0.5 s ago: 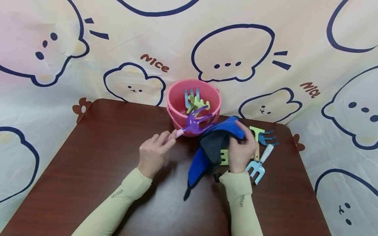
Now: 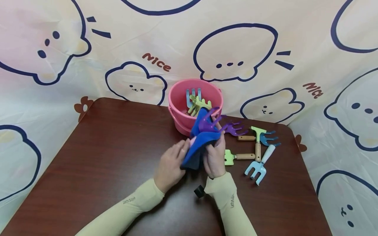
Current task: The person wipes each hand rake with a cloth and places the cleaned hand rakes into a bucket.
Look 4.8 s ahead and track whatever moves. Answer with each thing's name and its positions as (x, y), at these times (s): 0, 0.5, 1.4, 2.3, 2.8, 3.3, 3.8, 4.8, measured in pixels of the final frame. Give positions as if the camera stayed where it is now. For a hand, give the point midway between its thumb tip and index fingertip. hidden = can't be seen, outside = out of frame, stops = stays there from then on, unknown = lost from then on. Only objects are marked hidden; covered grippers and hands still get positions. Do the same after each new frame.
blue and gray cloth: (201, 143) (201, 150) (191, 164) (188, 160) (199, 160) (202, 157) (201, 156) (187, 152)
purple hand rake with pink handle: (200, 132) (206, 132) (187, 144) (184, 136) (164, 107) (177, 103) (186, 106) (186, 106)
left hand: (183, 147) (189, 152) (175, 139) (162, 124) (136, 105) (156, 102) (169, 107) (179, 133)
right hand: (208, 125) (205, 129) (183, 141) (183, 141) (198, 138) (204, 134) (203, 132) (206, 130)

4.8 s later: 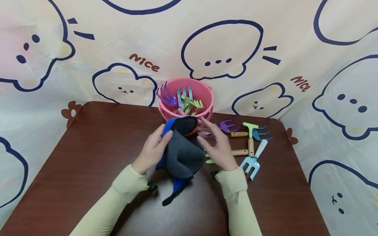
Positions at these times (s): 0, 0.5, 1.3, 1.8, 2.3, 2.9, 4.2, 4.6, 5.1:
blue and gray cloth: (179, 152) (157, 149) (157, 146) (183, 142) (183, 151) (181, 152) (176, 147) (174, 146) (151, 132)
green hand fork with wooden handle: (230, 153) (226, 154) (244, 127) (211, 128) (197, 133) (194, 133) (190, 133) (185, 133) (176, 143)
left hand: (170, 133) (146, 119) (142, 119) (170, 128) (181, 133) (178, 133) (176, 130) (172, 128) (140, 114)
right hand: (197, 129) (227, 148) (237, 131) (207, 132) (190, 140) (188, 141) (183, 144) (178, 144) (173, 149)

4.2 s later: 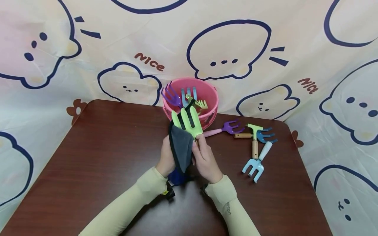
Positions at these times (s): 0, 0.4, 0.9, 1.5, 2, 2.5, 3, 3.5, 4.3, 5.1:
blue and gray cloth: (180, 147) (178, 146) (155, 132) (178, 135) (177, 146) (160, 132) (182, 149) (182, 149) hidden (183, 157)
green hand fork with wooden handle: (195, 134) (190, 134) (181, 143) hidden hidden (203, 137) (193, 137) (190, 134) (187, 141) (190, 143)
left hand: (180, 131) (176, 128) (144, 114) (181, 140) (174, 137) (148, 114) (171, 125) (176, 132) unknown
right hand: (187, 144) (182, 145) (176, 149) (188, 156) (192, 153) (199, 143) (188, 146) (185, 145) (184, 146) (193, 143)

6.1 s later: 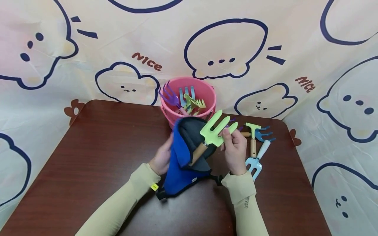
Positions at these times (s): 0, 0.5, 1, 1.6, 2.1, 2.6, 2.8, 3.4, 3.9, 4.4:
blue and gray cloth: (185, 159) (191, 166) (189, 169) (168, 163) (159, 159) stops
green hand fork with wooden handle: (207, 141) (206, 145) (212, 138) (236, 131) (225, 113) (198, 92) (192, 98) (192, 107) stops
left hand: (179, 133) (197, 149) (199, 156) (174, 153) (165, 148) (167, 152) stops
right hand: (218, 132) (208, 138) (221, 133) (249, 127) (237, 112) (208, 92) (199, 96) (198, 97) (205, 96) (233, 124)

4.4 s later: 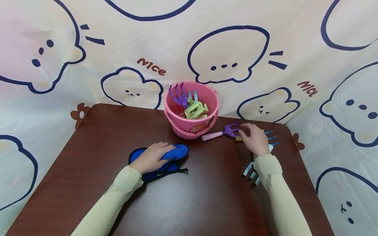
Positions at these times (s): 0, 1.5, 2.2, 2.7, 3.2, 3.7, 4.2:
blue and gray cloth: (161, 163) (167, 149) (174, 160) (172, 155) (172, 157) (173, 153) (171, 157)
purple hand rake with pink handle: (225, 132) (241, 120) (187, 140) (187, 140) (185, 144) (184, 139) (180, 138)
left hand: (171, 155) (149, 125) (160, 135) (159, 132) (158, 131) (162, 131) (163, 146)
right hand: (236, 128) (234, 129) (185, 148) (185, 147) (181, 152) stops

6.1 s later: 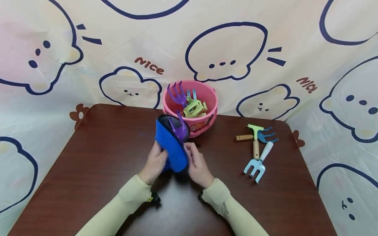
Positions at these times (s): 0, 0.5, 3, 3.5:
purple hand rake with pink handle: (182, 139) (175, 134) (165, 155) (172, 151)
right hand: (178, 150) (173, 156) (167, 166) (172, 160)

